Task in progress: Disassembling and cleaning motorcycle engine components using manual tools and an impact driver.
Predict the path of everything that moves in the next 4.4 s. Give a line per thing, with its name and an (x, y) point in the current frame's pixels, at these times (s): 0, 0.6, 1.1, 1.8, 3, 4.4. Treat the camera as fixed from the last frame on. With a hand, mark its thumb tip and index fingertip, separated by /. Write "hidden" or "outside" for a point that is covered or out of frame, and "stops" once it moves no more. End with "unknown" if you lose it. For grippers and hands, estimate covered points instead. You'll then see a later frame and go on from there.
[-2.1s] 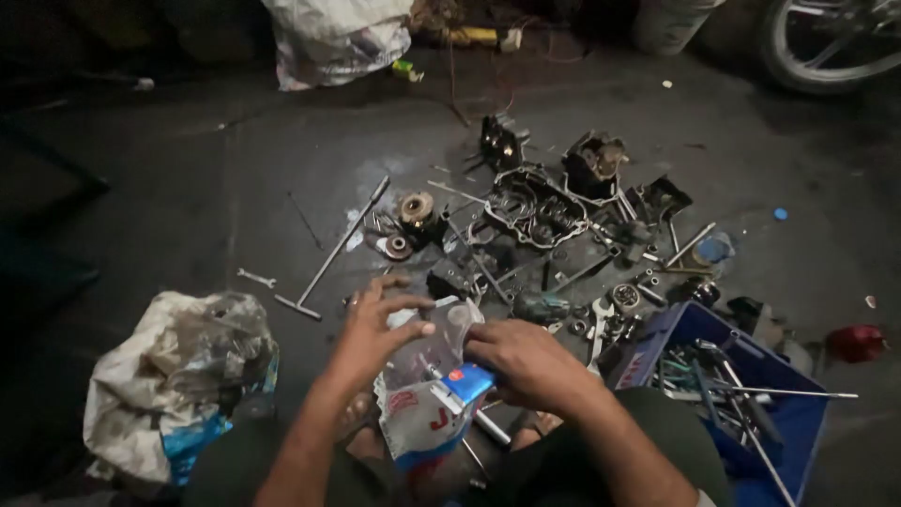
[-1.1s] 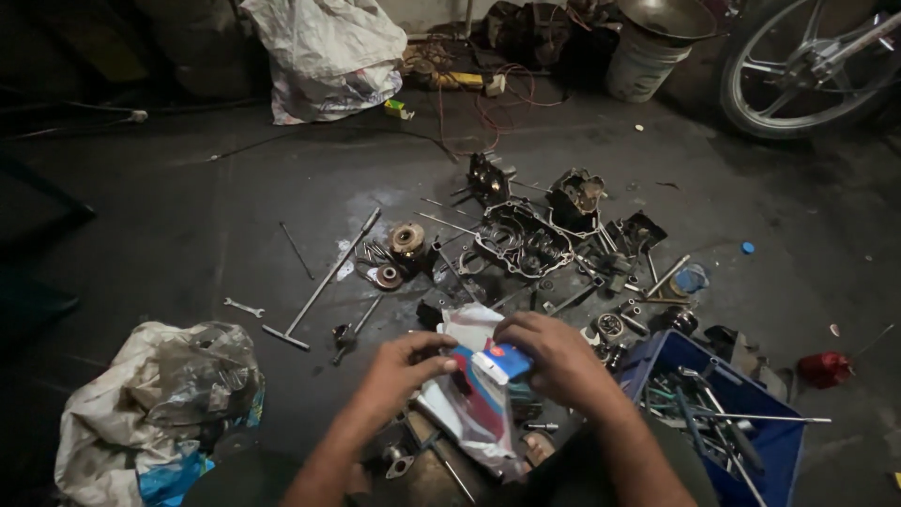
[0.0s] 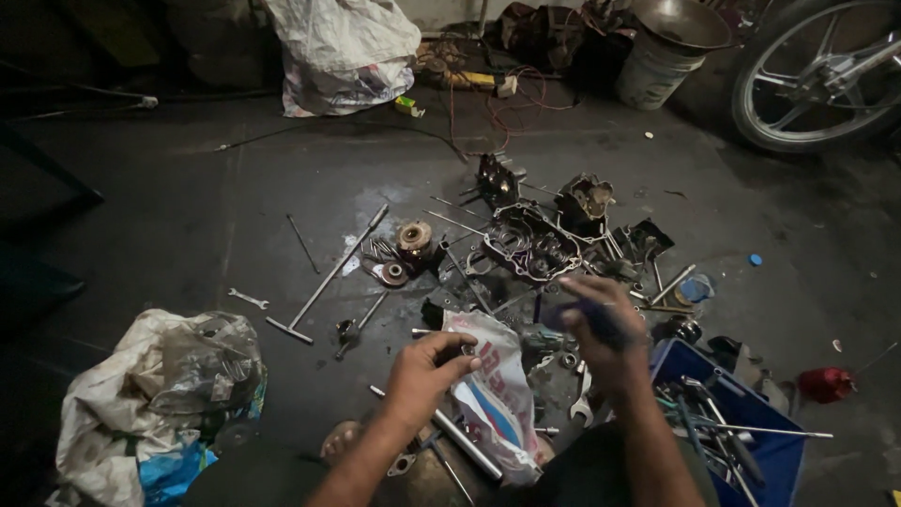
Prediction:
blue squeeze tube: (591, 318) (560, 315) (551, 318) (550, 321) (546, 322) (515, 349)
right hand: (563, 312)/(566, 283) (541, 327)/(537, 295) (521, 334)/(526, 308) (513, 345)/(524, 316) (507, 346)/(518, 324) (495, 354)/(494, 338)

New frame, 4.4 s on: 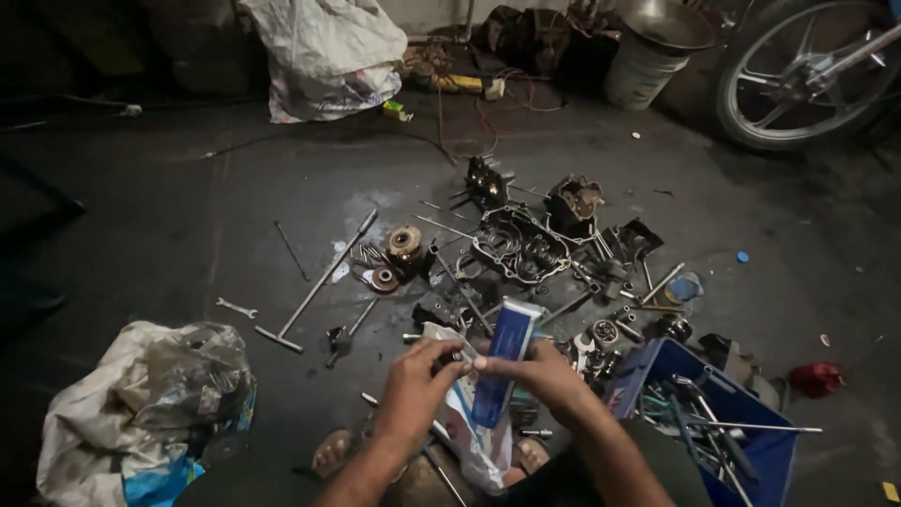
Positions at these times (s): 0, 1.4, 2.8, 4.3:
blue squeeze tube: (504, 361) (528, 330) (524, 325) (509, 331)
white Jaggi Cables plastic pouch: (476, 420) (429, 377) (317, 427) (317, 427)
dark blue tube cap: hidden hidden (418, 357) (436, 338)
left hand: (463, 367)/(460, 345) (390, 332)/(386, 308) (407, 346)/(405, 332) (443, 353)/(426, 314)
right hand: (484, 366)/(483, 349) (503, 339)/(515, 337) (521, 329)/(518, 325) (513, 331)/(508, 334)

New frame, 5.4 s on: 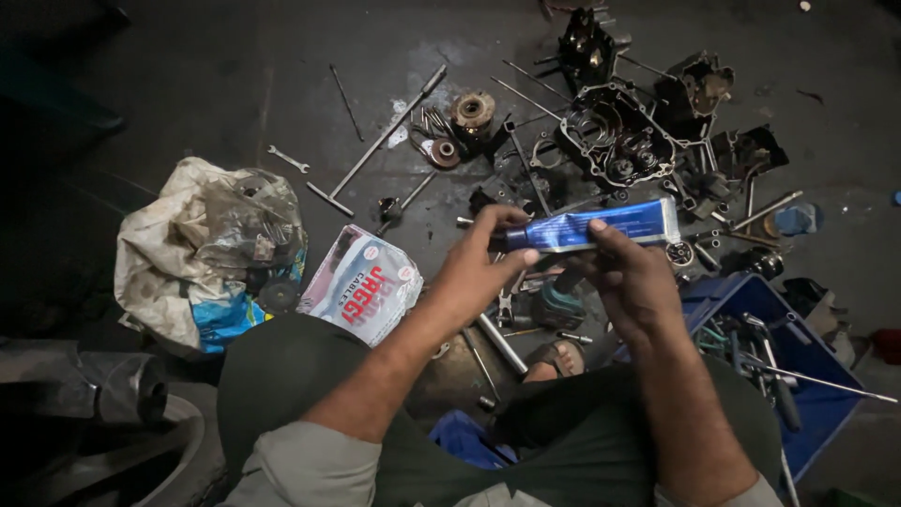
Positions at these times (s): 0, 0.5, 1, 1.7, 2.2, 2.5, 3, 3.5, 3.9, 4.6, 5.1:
blue squeeze tube: (597, 228) (604, 232) (615, 220) (606, 221) (600, 229) (613, 241) (855, 247) (754, 363) (716, 417) hidden hidden
dark blue tube cap: (514, 239) (525, 264) (541, 267) (543, 271) (541, 278) (565, 300) (731, 288) (718, 368) hidden hidden hidden
left hand: (538, 243)/(522, 216) (551, 277)/(525, 241) (570, 276)/(557, 269) (559, 281)/(562, 287) (560, 283)/(536, 279) (573, 319)/(556, 291) (524, 343)/(522, 312) (516, 340)/(505, 312) (514, 329)/(510, 300) (512, 331)/(503, 303) (508, 333)/(502, 299)
right hand: (597, 226)/(591, 232) (604, 230)/(601, 234) (603, 231)/(608, 214) (585, 231)/(595, 216) (576, 230)/(587, 219) (578, 229)/(596, 222) outside/(832, 218) (777, 333)/(774, 333) (710, 405)/(682, 402) (698, 401)/(676, 410) (712, 422)/(733, 428)

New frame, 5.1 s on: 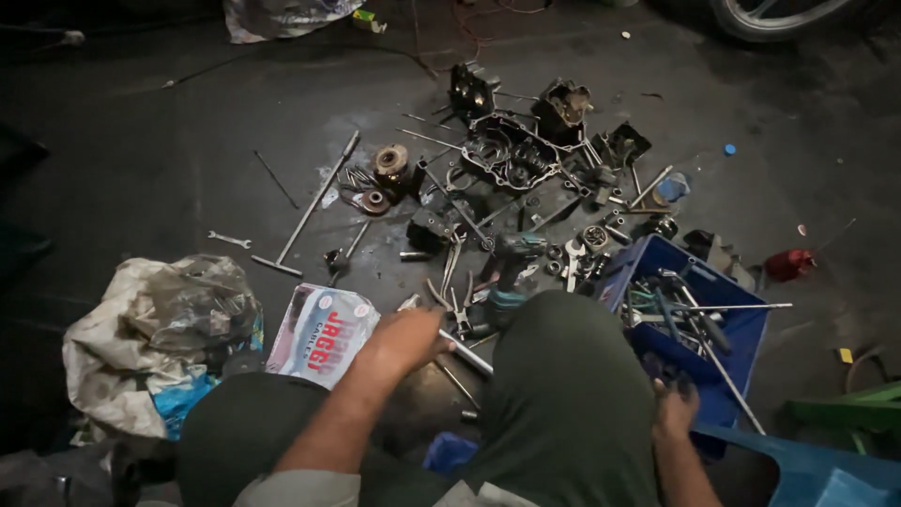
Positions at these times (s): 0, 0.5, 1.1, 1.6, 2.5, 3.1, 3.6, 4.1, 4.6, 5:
teal and black impact driver: (508, 272) (508, 272) (508, 272) (497, 277) (526, 301) (537, 297) (541, 297) (540, 301) (538, 314) (538, 314)
left hand: (450, 347)/(439, 318) (457, 348)/(443, 323) (445, 342)/(444, 336) (482, 328)/(483, 311) (476, 314)/(478, 295) (435, 284)/(418, 264) (431, 276)/(412, 251) (414, 268)/(396, 242) (393, 271)/(373, 238) (325, 298)/(306, 274)
right hand: (661, 383)/(680, 382) (693, 237)/(692, 229) (442, 303)/(432, 280) (516, 278)/(505, 230) (531, 316)/(518, 278) (552, 297)/(541, 277) (553, 299)/(545, 280) (556, 300)/(543, 284) (485, 297)/(471, 260) (423, 267)/(401, 231)

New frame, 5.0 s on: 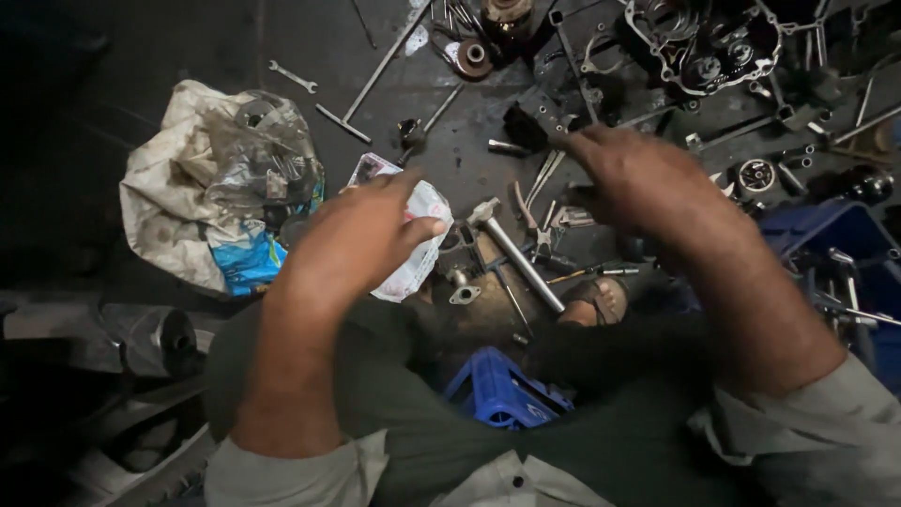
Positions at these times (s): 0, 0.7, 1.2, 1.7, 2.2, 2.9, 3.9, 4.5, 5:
teal and black impact driver: (654, 252) (654, 252) (654, 252) (662, 257) (628, 225) (454, 162) (467, 153) stops
left hand: (439, 226)/(416, 181) (460, 212)/(442, 166) (469, 225)/(451, 180) (496, 234)/(481, 186) (488, 196)/(465, 147) (454, 167)/(426, 125) (492, 169)/(462, 120) (744, 476)/(836, 460) outside
right hand: (570, 202)/(552, 140) (769, 126)/(808, 43) (697, 300)/(694, 229) (692, 275)/(684, 245) (660, 249)/(665, 207) (458, 184)/(479, 151) (500, 180)/(525, 125) (857, 154)/(872, 141) (840, 157)/(836, 158)

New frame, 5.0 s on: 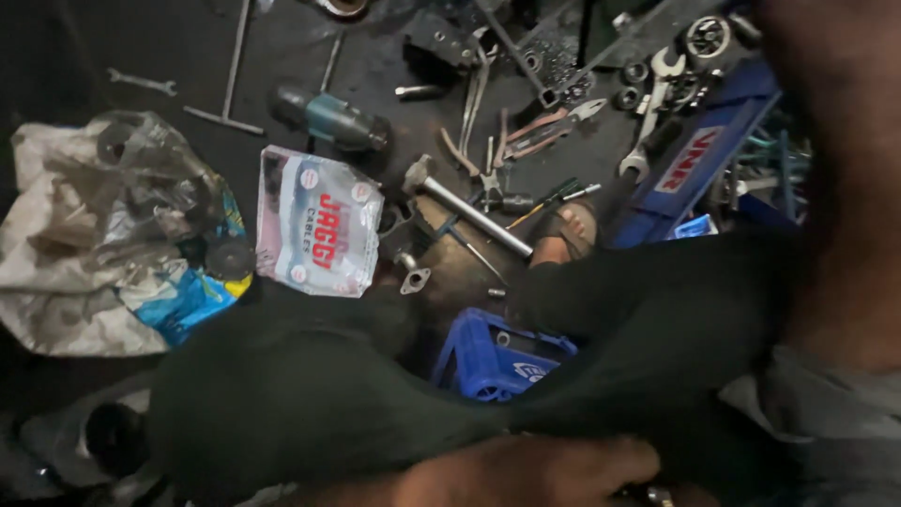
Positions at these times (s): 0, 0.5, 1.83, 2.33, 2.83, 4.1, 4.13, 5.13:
left hand: (605, 498)/(630, 483) (583, 483)/(607, 481) (478, 311)/(469, 225) (466, 301)/(453, 215) (463, 303)/(449, 217) (461, 313)/(447, 232) (462, 314)/(448, 232) (449, 310)/(443, 228)

